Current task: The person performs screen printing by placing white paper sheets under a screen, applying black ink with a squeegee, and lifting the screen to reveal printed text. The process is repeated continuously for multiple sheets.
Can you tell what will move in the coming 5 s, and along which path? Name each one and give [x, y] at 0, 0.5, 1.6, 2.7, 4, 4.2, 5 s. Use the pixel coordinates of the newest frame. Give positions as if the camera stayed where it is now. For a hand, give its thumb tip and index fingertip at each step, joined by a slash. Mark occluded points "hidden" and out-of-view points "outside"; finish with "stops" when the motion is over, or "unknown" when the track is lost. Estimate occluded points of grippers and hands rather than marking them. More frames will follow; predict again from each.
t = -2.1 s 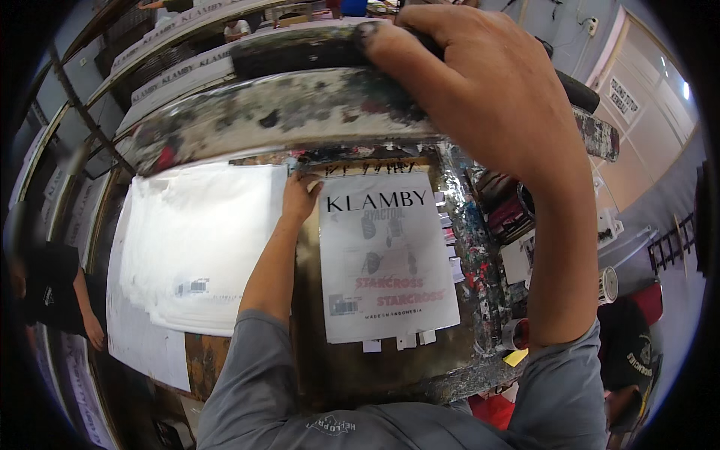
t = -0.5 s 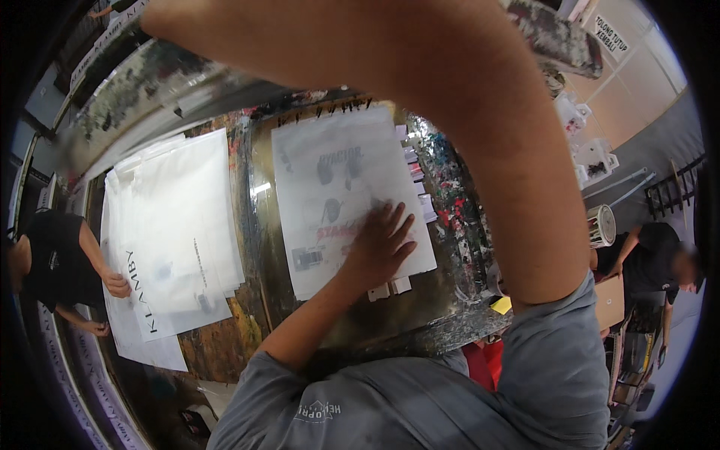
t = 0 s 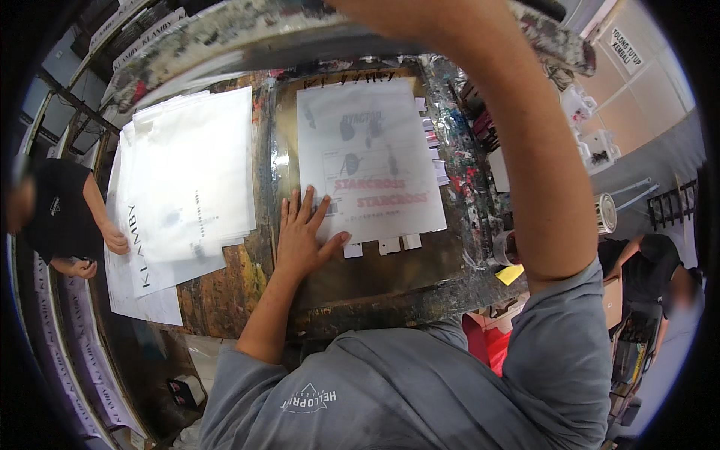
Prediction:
ink-stained wooden printing screen: [338, 47] [363, 147] [361, 153] [264, 17] [328, 33] [292, 24] [360, 72]
long black squeegee: hidden [397, 209] [370, 124] outside outside outside [394, 35]
translucent white sheet: [367, 163] hidden hidden [314, 112] [169, 149] stops
translucent white sheet: [193, 152] [193, 152] [193, 152] [193, 152] [368, 159] [369, 153] [369, 171]
left hand: [342, 238]/[324, 198] [285, 264]/[248, 224] [309, 289]/[262, 249] [274, 109]/[272, 111] [431, 205]/[427, 180] [380, 215]/[377, 184] [302, 211]/[259, 174]
right hand: outside [361, 229]/[375, 201] [344, 136]/[357, 124] outside outside outside [320, 41]/[368, 12]

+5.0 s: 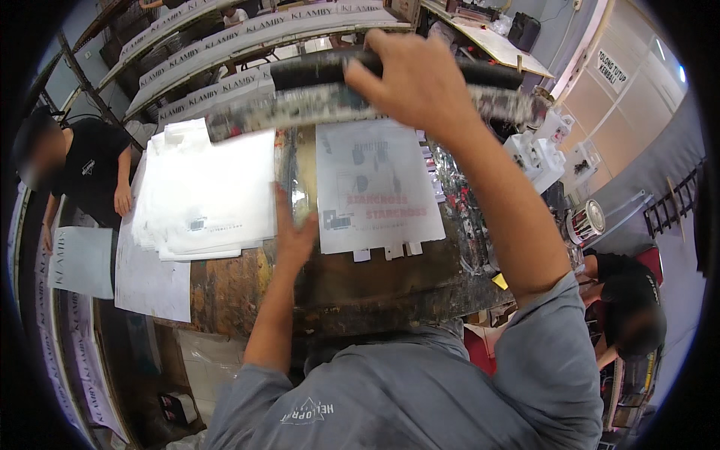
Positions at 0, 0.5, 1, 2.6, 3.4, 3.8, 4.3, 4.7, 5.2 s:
ink-stained wooden printing screen: [371, 103] [375, 179] [375, 179] [331, 62] [351, 81] [326, 61] [362, 77] [373, 101] [374, 174]
long black squeegee: [396, 70] [391, 247] [365, 109] [372, 7] [383, 34] [388, 44] [394, 55] [399, 63] [392, 239]
translucent white sheet: [377, 186] hidden hidden [299, 190] [172, 232] stops
translucent white sheet: [219, 191] [219, 191] [219, 191] [219, 191] [308, 179] [374, 179] [376, 183] stops
left hand: [319, 217]/[284, 184] [321, 294]/[282, 256] [325, 304]/[278, 262] [231, 183]/[233, 187] [360, 220]/[359, 193] [426, 225]/[424, 196] [348, 246]/[336, 216] [292, 206]/[258, 177] [319, 296]/[286, 263]
right hand: [350, 71]/[379, 55] [375, 259]/[376, 240] [346, 118]/[357, 112] outside/[382, 2] [342, 28]/[378, 29] [352, 28]/[389, 39] [343, 5]/[387, 36] [350, 71]/[378, 38] [373, 253]/[376, 232]

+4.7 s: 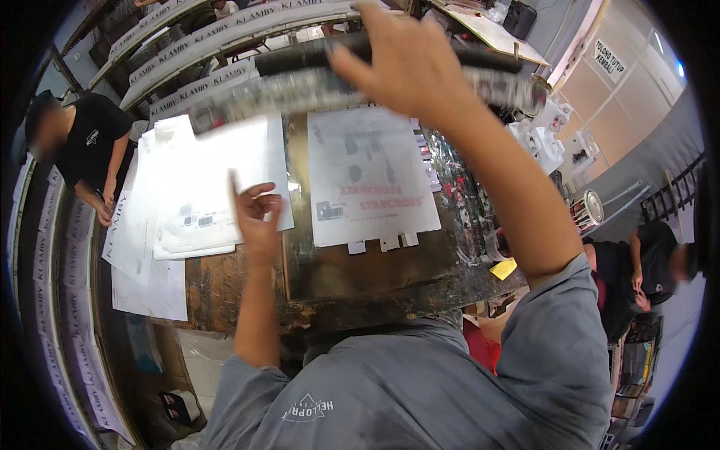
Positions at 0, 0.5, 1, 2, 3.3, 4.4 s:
ink-stained wooden printing screen: [366, 90] [368, 164] [368, 164] [348, 71] [338, 59] [362, 63]
long black squeegee: [391, 51] [387, 231] [357, 95] [377, 34] [388, 15] hidden
translucent white sheet: [231, 180] [231, 180] [231, 180] [231, 180] [228, 174] [370, 168]
left hand: [284, 200]/[249, 172] [315, 289]/[281, 257] [314, 298]/[277, 263] [281, 138]/[272, 134] [273, 211]/[271, 189] [342, 235]/[327, 202]
right hand: [339, 59]/[369, 25] [369, 245]/[371, 223] [334, 105]/[347, 100] [345, 31]/[375, 36] [341, 20]/[365, 15] outside/[379, 19]

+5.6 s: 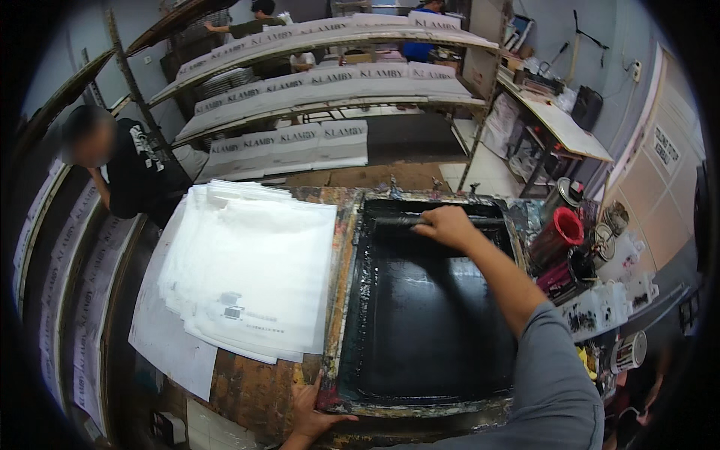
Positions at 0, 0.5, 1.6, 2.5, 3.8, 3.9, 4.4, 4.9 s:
ink-stained wooden printing screen: [433, 304] [433, 304] [438, 217] [452, 222] [452, 244] [445, 271] [435, 299] [435, 299]
long black squeegee: [439, 223] [446, 313] [517, 170] [530, 217] [515, 252] [492, 321] [442, 370] [442, 211]
translucent white sheet: [270, 276] [270, 276] [270, 276] [283, 280] [434, 332] stops
left hand: [355, 420]/[320, 371] [357, 410]/[321, 367] [359, 234]/[355, 230] [336, 321]/[336, 296] [379, 368]/[343, 321] [340, 378]/[293, 311] [356, 412]/[324, 371] [359, 423]/[319, 374]
right hand: [415, 232]/[428, 224] [420, 323]/[435, 310] [492, 168]/[527, 181] [481, 217]/[507, 204] [468, 264]/[496, 219] [447, 330]/[482, 274] [424, 384]/[429, 367] [419, 217]/[431, 211]

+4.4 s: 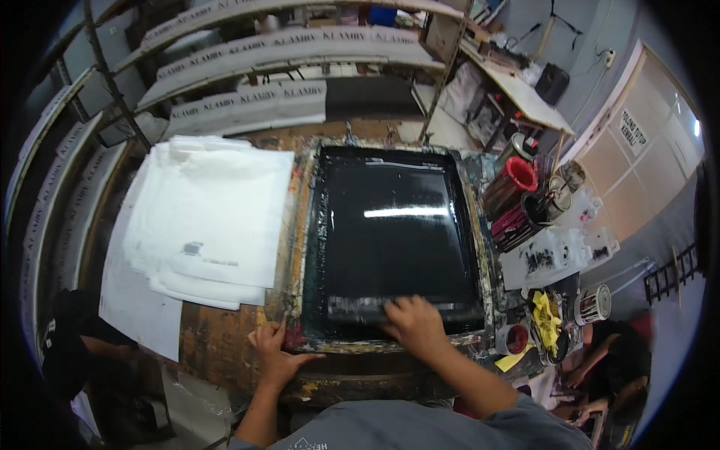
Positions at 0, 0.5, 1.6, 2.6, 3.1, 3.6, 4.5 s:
ink-stained wooden printing screen: [394, 242] [394, 242] [405, 180] [405, 126] [400, 130] [403, 151] [407, 141]
long black squeegee: [403, 308] [397, 157] [458, 143] [465, 83] [456, 90] [459, 134] [470, 116]
translucent white sheet: [392, 267] [392, 267] [392, 267] [389, 247] [341, 259] [177, 304] [172, 375]
translucent white sheet: [231, 216] [231, 216] [231, 216] [231, 216] [231, 216] [231, 216] [385, 249]
left hand: [322, 359]/[287, 315] [327, 368]/[283, 319] [299, 202]/[289, 194] [332, 182]/[331, 172] [263, 221]/[264, 221] [129, 315]/[124, 315] [443, 320]/[441, 263]
right hand: [387, 324]/[390, 305] [374, 162]/[386, 158] [422, 142]/[453, 145] [427, 72]/[455, 87] [432, 76]/[461, 91] [431, 125]/[462, 127] [407, 108]/[435, 102]

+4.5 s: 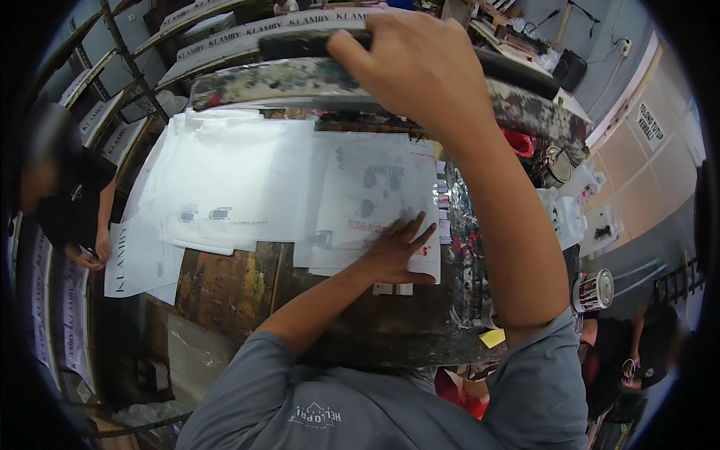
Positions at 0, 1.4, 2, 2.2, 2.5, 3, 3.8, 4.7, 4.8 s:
ink-stained wooden printing screen: [382, 96] [380, 89] [385, 192] [381, 201] [381, 201] [381, 201] [368, 132] [368, 98] [367, 100]
long black squeegee: [411, 54] hidden [393, 261] [386, 288] [391, 214] [391, 125] [404, 95] [404, 53] [405, 56]
translucent white sheet: [371, 205] [379, 208] hidden hidden hidden hidden [341, 204] [267, 225] [256, 227]
left hand: [428, 284]/[430, 225] [388, 322]/[380, 270] [299, 285]/[276, 243] [308, 305]/[277, 260] [308, 321]/[276, 279] [304, 325]/[268, 281] [224, 189]/[203, 146] [184, 232]/[186, 236] [176, 235]/[176, 239]
right hand: [343, 49]/[381, 48] [345, 8]/[394, 51] [368, 269]/[380, 249] [367, 301]/[373, 284] [376, 230]/[378, 211] [370, 131]/[384, 126] [366, 92]/[401, 99] [360, 43]/[401, 53] [357, 46]/[399, 56]

